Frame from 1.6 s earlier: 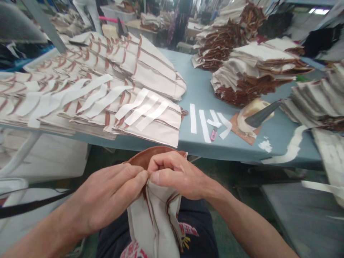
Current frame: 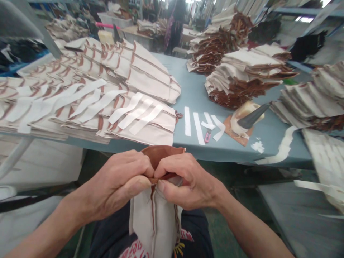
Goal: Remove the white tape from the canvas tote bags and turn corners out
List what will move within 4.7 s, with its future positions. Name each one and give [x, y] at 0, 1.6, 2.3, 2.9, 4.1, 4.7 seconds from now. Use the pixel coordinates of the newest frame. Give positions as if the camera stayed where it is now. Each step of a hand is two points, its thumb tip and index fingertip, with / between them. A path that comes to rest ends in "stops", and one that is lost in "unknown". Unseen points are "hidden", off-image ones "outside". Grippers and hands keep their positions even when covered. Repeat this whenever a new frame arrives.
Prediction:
cream canvas tote bag with brown trim: [156, 206] [160, 213] [157, 205] [155, 206] [150, 217] [158, 212]
left hand: [143, 178]/[141, 188] [106, 149]/[125, 166] [153, 181]/[149, 186] [143, 178]/[144, 186] [143, 188]/[136, 194] [133, 183]/[138, 190]
right hand: [163, 183]/[161, 190] [145, 216]/[169, 176] [151, 184]/[164, 176] [156, 174]/[156, 175] [146, 188]/[152, 184] [149, 184]/[155, 184]

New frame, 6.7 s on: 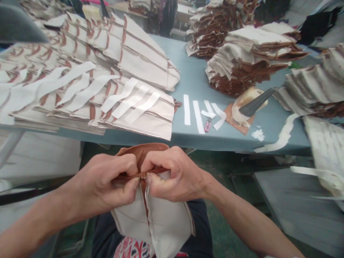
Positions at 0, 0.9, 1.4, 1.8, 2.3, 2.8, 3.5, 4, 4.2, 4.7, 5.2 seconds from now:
cream canvas tote bag with brown trim: [153, 204] [159, 198] [144, 195] [144, 188] [169, 176] [166, 188] [166, 193] [163, 191] [161, 192] [159, 196] [154, 201]
left hand: [129, 175]/[121, 187] [155, 167]/[138, 182] [123, 161]/[103, 186] unknown
right hand: [152, 177]/[148, 183] [157, 171]/[160, 175] [166, 156]/[168, 156] [162, 149]/[167, 149] [168, 165]/[177, 161] [171, 169]/[170, 170] [155, 175]/[169, 171] [154, 176]/[167, 172] [157, 178]/[169, 176] [160, 175]/[167, 178] [156, 182]/[162, 181]

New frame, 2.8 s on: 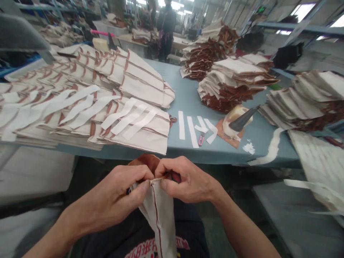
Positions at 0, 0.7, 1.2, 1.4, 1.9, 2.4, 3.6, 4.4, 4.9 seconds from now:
cream canvas tote bag with brown trim: [158, 204] [158, 209] [156, 207] [153, 208] [152, 212] [147, 218] [144, 219] [143, 199] [149, 192]
left hand: [147, 181]/[145, 197] [151, 188]/[147, 202] [150, 189]/[148, 203] [150, 190]/[143, 206] [144, 187]/[138, 206] [144, 193]/[136, 206] [141, 196]/[132, 204] unknown
right hand: [164, 185]/[163, 186] [148, 191]/[161, 187] [147, 192]/[160, 188] [150, 194]/[161, 192] [153, 191]/[160, 194] [149, 198]/[155, 197] [147, 195]/[152, 198] [146, 182]/[147, 176] [199, 137]/[204, 136]

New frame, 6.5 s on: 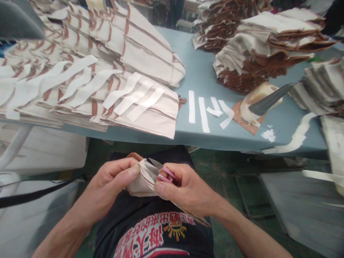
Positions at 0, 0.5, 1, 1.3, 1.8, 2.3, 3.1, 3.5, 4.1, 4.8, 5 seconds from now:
cream canvas tote bag with brown trim: [146, 181] [149, 179] [151, 181] [150, 183] [148, 182] [150, 181] [150, 177] [151, 174] [149, 182] [144, 178] [143, 178]
pink thread snips: [162, 170] [162, 168] [156, 168] [154, 170] [153, 166] [165, 165] [166, 172] [167, 170] [165, 174] [163, 169] [162, 172]
left hand: [141, 167]/[140, 185] [153, 181]/[152, 187] [153, 175]/[151, 181] [152, 178]/[149, 186] [149, 178]/[149, 184] [155, 174]/[156, 180] [155, 169]/[149, 184] [156, 170]/[152, 182] [158, 174]/[153, 184] [154, 171]/[150, 186] [152, 169]/[149, 185]
right hand: [153, 187]/[170, 189] [156, 182]/[169, 184] [155, 175]/[169, 181] [157, 178]/[166, 184] [152, 179]/[161, 179] [166, 171]/[168, 176] [167, 170]/[169, 180] [164, 171]/[168, 179] [163, 174]/[165, 183] [157, 169]/[165, 177] [161, 171]/[163, 181]

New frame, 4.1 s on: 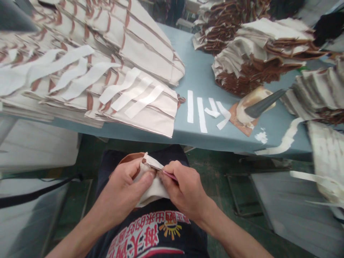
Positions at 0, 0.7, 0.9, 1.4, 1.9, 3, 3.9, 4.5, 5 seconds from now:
cream canvas tote bag with brown trim: [148, 181] [142, 177] [141, 176] [139, 170] [147, 176] [144, 182] [145, 183] [147, 181] [156, 187]
pink thread snips: [166, 173] [165, 166] [164, 170] [165, 176] [168, 177] [167, 181] [165, 178] [165, 181] [186, 158]
left hand: [158, 172]/[151, 183] [152, 170]/[148, 185] [151, 168]/[147, 184] [144, 170]/[143, 182] [147, 173]/[150, 186] [143, 174]/[145, 189] [144, 174]/[140, 193] [150, 174]/[149, 190] [165, 187]/[162, 202]
right hand: [162, 172]/[163, 182] [156, 168]/[164, 176] [160, 170]/[162, 179] [163, 177]/[163, 182] [165, 177]/[165, 183] [163, 182]/[168, 192] [161, 176]/[165, 184] [167, 179]/[164, 188] [176, 162]/[182, 168]

